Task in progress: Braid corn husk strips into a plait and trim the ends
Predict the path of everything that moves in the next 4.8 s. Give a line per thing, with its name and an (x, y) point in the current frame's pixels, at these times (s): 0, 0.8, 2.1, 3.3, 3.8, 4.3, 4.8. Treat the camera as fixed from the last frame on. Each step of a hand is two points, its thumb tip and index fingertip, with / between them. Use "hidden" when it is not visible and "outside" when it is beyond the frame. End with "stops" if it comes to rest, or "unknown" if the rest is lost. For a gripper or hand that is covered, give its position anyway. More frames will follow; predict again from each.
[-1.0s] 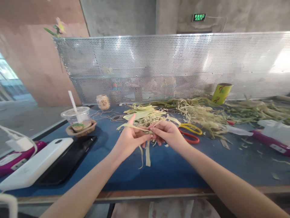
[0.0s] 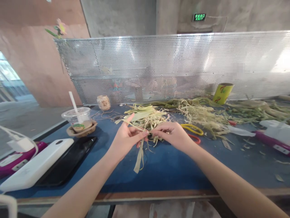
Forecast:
left hand: (149, 132)/(134, 114) (146, 130)/(142, 120) (147, 131)/(140, 121) (151, 133)/(143, 120) (155, 138)/(137, 116) (150, 133)/(139, 119) (149, 132)/(148, 123)
right hand: (153, 133)/(150, 136) (152, 142)/(142, 144) (155, 135)/(147, 133) (156, 131)/(153, 132) (152, 133)/(153, 133) (151, 135)/(149, 125) (153, 132)/(149, 131)

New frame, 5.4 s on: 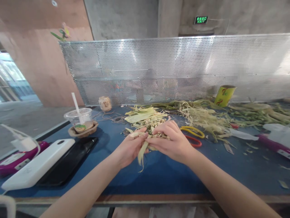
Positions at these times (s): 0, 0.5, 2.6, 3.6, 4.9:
left hand: (150, 133)/(149, 128) (153, 137)/(148, 131) (149, 138)/(147, 129) (149, 138)/(147, 131) (147, 135)/(143, 125)
right hand: (152, 143)/(149, 143) (153, 146)/(149, 147) (160, 140)/(152, 142) (151, 150)/(151, 153) (149, 152)/(146, 145)

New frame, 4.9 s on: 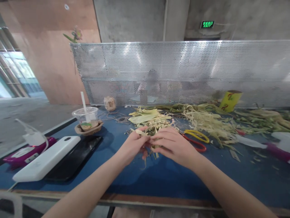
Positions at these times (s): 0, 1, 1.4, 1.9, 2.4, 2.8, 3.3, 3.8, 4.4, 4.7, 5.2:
braided corn husk strips: (150, 141) (150, 131) (153, 132) (155, 134) (157, 131) (155, 131) (158, 132) (157, 133) (157, 132) (159, 137) (158, 138)
left hand: (152, 136)/(148, 126) (138, 125)/(137, 117) (150, 129)/(143, 118) (147, 127)/(141, 116) (150, 129)/(140, 115) (151, 129)/(131, 114) (153, 132)/(132, 114) (157, 135)/(137, 116) (159, 133)/(143, 119) (161, 138)/(146, 119) (160, 138)/(144, 117)
right hand: (154, 153)/(152, 146) (167, 140)/(169, 147) (156, 139)/(154, 131) (161, 139)/(160, 141) (159, 134)/(157, 133) (158, 137)/(153, 131) (159, 132)/(160, 135) (160, 132)/(161, 138) (159, 133)/(157, 131) (164, 127)/(164, 128) (159, 140)/(158, 137)

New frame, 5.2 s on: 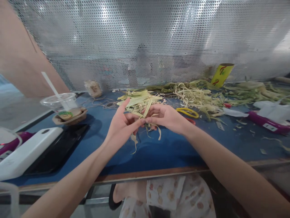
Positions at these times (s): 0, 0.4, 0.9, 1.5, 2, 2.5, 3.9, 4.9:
left hand: (147, 119)/(129, 98) (140, 112)/(122, 98) (139, 112)/(115, 99) (138, 109)/(116, 96) (143, 121)/(115, 94) (144, 121)/(112, 96) (143, 117)/(130, 99) (142, 118)/(115, 97)
right hand: (146, 121)/(145, 118) (145, 121)/(139, 114) (142, 119)/(141, 122) (142, 117)/(141, 120) (142, 122)/(146, 117) (150, 106)/(149, 114) (150, 117)/(156, 119) (147, 114)/(145, 115)

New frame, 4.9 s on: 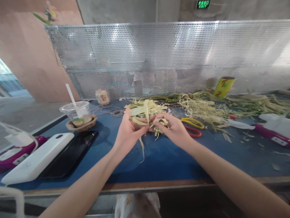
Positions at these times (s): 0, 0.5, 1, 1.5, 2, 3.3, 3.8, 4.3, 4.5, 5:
braided corn husk strips: (150, 124) (152, 126) (150, 125) (152, 126) (152, 126) (153, 124) (154, 128) (154, 130) (154, 130) (155, 134)
left hand: (152, 127)/(127, 106) (153, 128)/(129, 105) (148, 123)/(135, 112) (154, 129)/(131, 108) (152, 125)/(137, 110) (153, 127)/(134, 109) (152, 129)/(137, 110) (156, 134)/(142, 112) (156, 134)/(144, 113) (157, 139)/(143, 114)
right hand: (157, 123)/(154, 124) (155, 126)/(154, 126) (155, 127)/(156, 126) (154, 125)/(158, 126) (154, 126)/(158, 126) (159, 126)/(157, 125) (158, 126)/(161, 128) (159, 127)/(161, 129) (158, 127)/(159, 127) (157, 132)/(158, 134)

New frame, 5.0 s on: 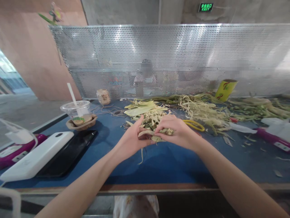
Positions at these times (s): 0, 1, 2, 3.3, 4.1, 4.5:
braided corn husk strips: (154, 135) (155, 129) (159, 121) (153, 123) (148, 123) (154, 129)
left hand: (156, 140)/(143, 115) (153, 133)/(141, 112) (151, 133)/(121, 107) (152, 124)/(128, 106) (154, 126)/(130, 102) (159, 134)/(138, 107)
right hand: (156, 133)/(157, 136) (156, 133)/(160, 111) (169, 109)/(169, 109) (153, 125)/(152, 131) (157, 126)/(155, 118) (156, 124)/(155, 124)

